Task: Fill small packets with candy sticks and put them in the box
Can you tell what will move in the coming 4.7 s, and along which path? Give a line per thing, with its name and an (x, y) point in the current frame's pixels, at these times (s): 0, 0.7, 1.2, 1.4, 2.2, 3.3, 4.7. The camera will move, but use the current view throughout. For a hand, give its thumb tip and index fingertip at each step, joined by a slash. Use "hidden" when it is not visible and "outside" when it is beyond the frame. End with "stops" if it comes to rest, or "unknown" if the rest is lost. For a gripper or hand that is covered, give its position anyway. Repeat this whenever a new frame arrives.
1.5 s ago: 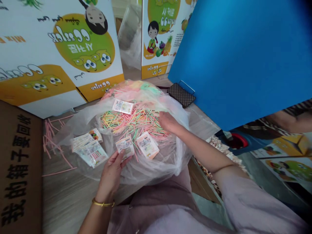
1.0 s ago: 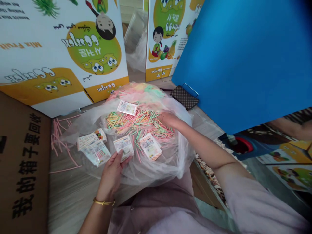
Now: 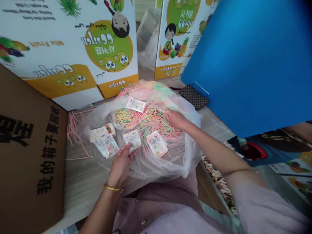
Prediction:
small printed candy packet: (132, 140) (129, 140) (132, 140) (137, 138) (137, 140) (138, 142) (135, 141)
bunch of candy sticks: (167, 114) (152, 125) (138, 135) (145, 118) (144, 125) (138, 134) hidden
left hand: (132, 142)/(133, 143) (130, 144)/(129, 146) (132, 144)/(133, 142) (134, 144)/(137, 141) (135, 145)/(139, 141) (135, 144)/(139, 140) (134, 149)/(135, 143)

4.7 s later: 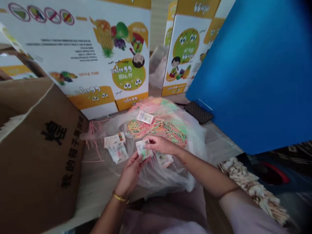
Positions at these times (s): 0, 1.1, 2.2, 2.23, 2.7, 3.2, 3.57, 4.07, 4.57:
small printed candy packet: (144, 149) (120, 154) stops
small printed candy packet: (165, 159) (165, 159) (165, 159) (165, 159) (161, 149) (155, 149) (141, 156) (145, 151) (139, 156)
left hand: (144, 155)/(144, 150) (135, 170)/(130, 160) (155, 176)/(156, 166) (155, 176)/(156, 166) (150, 173)/(153, 165) (146, 157)/(146, 152) (141, 158)/(140, 158) (141, 157)/(142, 157) (137, 157)/(139, 158)
right hand: (144, 147)/(141, 144) (146, 134)/(147, 138) (155, 141)/(155, 139) (157, 139)/(157, 137) (164, 147)/(164, 149) (158, 148)/(161, 151) (175, 136)/(173, 139) (164, 142)/(163, 138) (167, 136)/(165, 133)

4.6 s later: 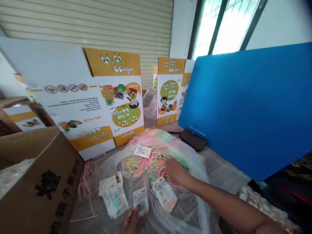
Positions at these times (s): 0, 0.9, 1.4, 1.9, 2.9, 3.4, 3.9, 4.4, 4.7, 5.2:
small printed candy packet: (140, 201) (142, 200) (141, 199) (144, 198) (146, 189) (146, 195) (146, 193) (148, 195) (148, 193) (148, 192)
bunch of candy sticks: hidden (173, 160) (171, 157) (167, 158) (152, 186) (151, 192) (152, 191) (153, 191) (153, 189) (154, 186)
left hand: (138, 202)/(140, 205) (139, 203)/(139, 203) (135, 206)/(136, 202) (140, 202)/(141, 201) (146, 197)/(146, 195) (148, 200)/(148, 200) (146, 202)/(146, 200) (147, 201)/(151, 201) (145, 200)/(149, 200) (147, 200)/(151, 198)
right hand: (168, 169)/(166, 166) (174, 162)/(172, 165) (169, 158)/(169, 161) (167, 160)/(166, 161) (150, 195)/(148, 189) (146, 197)/(146, 194) (148, 196)/(146, 191) (149, 195)/(145, 193) (149, 195)/(150, 193) (150, 193)/(151, 191)

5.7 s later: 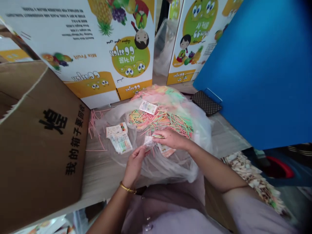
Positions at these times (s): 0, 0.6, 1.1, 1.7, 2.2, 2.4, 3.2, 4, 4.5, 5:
small printed candy packet: (148, 142) (151, 141) (153, 141) (154, 144) (155, 145) (156, 145) (154, 145) (154, 146) (154, 145) (151, 148)
bunch of candy sticks: (157, 136) (157, 137) (166, 122) (160, 129) (162, 130) (162, 131) (159, 133) (160, 133) (156, 139) hidden
left hand: (147, 145)/(150, 144) (151, 147)/(154, 146) (151, 147)/(153, 144) (153, 149)/(156, 147) (153, 149)/(156, 146) (154, 150)/(156, 147) (151, 146)/(154, 144) (159, 150)/(156, 145) (154, 148)/(155, 145) (157, 150)/(154, 144)
right hand: (152, 140)/(152, 141) (152, 141)/(152, 142) (166, 109)/(166, 123) (159, 117)/(157, 132) (160, 117)/(157, 133) (161, 116)/(158, 131) (153, 130)/(145, 141) (154, 132)/(143, 137) (152, 132)/(142, 138) (161, 117)/(152, 115)

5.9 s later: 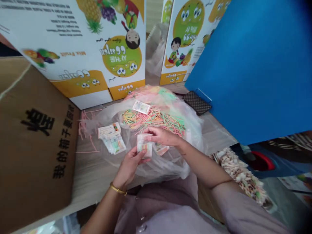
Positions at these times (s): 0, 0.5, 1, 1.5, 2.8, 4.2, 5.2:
small printed candy packet: (144, 145) (146, 139) (142, 143) (114, 145) stops
small printed candy packet: (161, 149) (161, 149) (161, 149) (161, 149) hidden (151, 146) (145, 143)
left hand: (148, 149)/(148, 146) (147, 151)/(146, 143) (143, 156)/(145, 154) (128, 161)/(128, 156) (148, 161)/(150, 157) (147, 149)/(149, 148) (141, 147)/(142, 145)
right hand: (142, 139)/(142, 138) (148, 134)/(149, 136) (139, 140)/(141, 142) (118, 138)/(121, 133) (144, 141)/(145, 138) (160, 135)/(160, 139) (169, 122)/(170, 121)

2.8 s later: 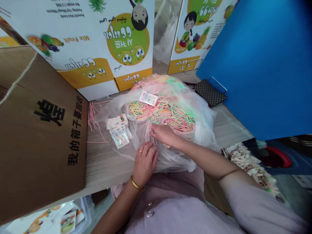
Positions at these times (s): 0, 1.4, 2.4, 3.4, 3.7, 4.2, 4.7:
small printed candy packet: hidden (160, 139) (154, 135) (146, 130) (144, 129) (148, 129) (151, 131)
bunch of candy sticks: hidden hidden hidden (172, 110) (174, 113) (152, 129) (160, 115)
left hand: (156, 153)/(157, 149) (155, 141)/(157, 140) (149, 139)/(150, 137) (145, 136)/(144, 137) (142, 136)/(142, 139) (147, 136)/(146, 136) (146, 138)/(148, 137)
right hand: (151, 133)/(152, 130) (169, 128)/(168, 132) (178, 114)/(179, 113) (169, 113)/(170, 114) (169, 118)/(174, 116) (150, 133)/(149, 128) (159, 102)/(162, 117)

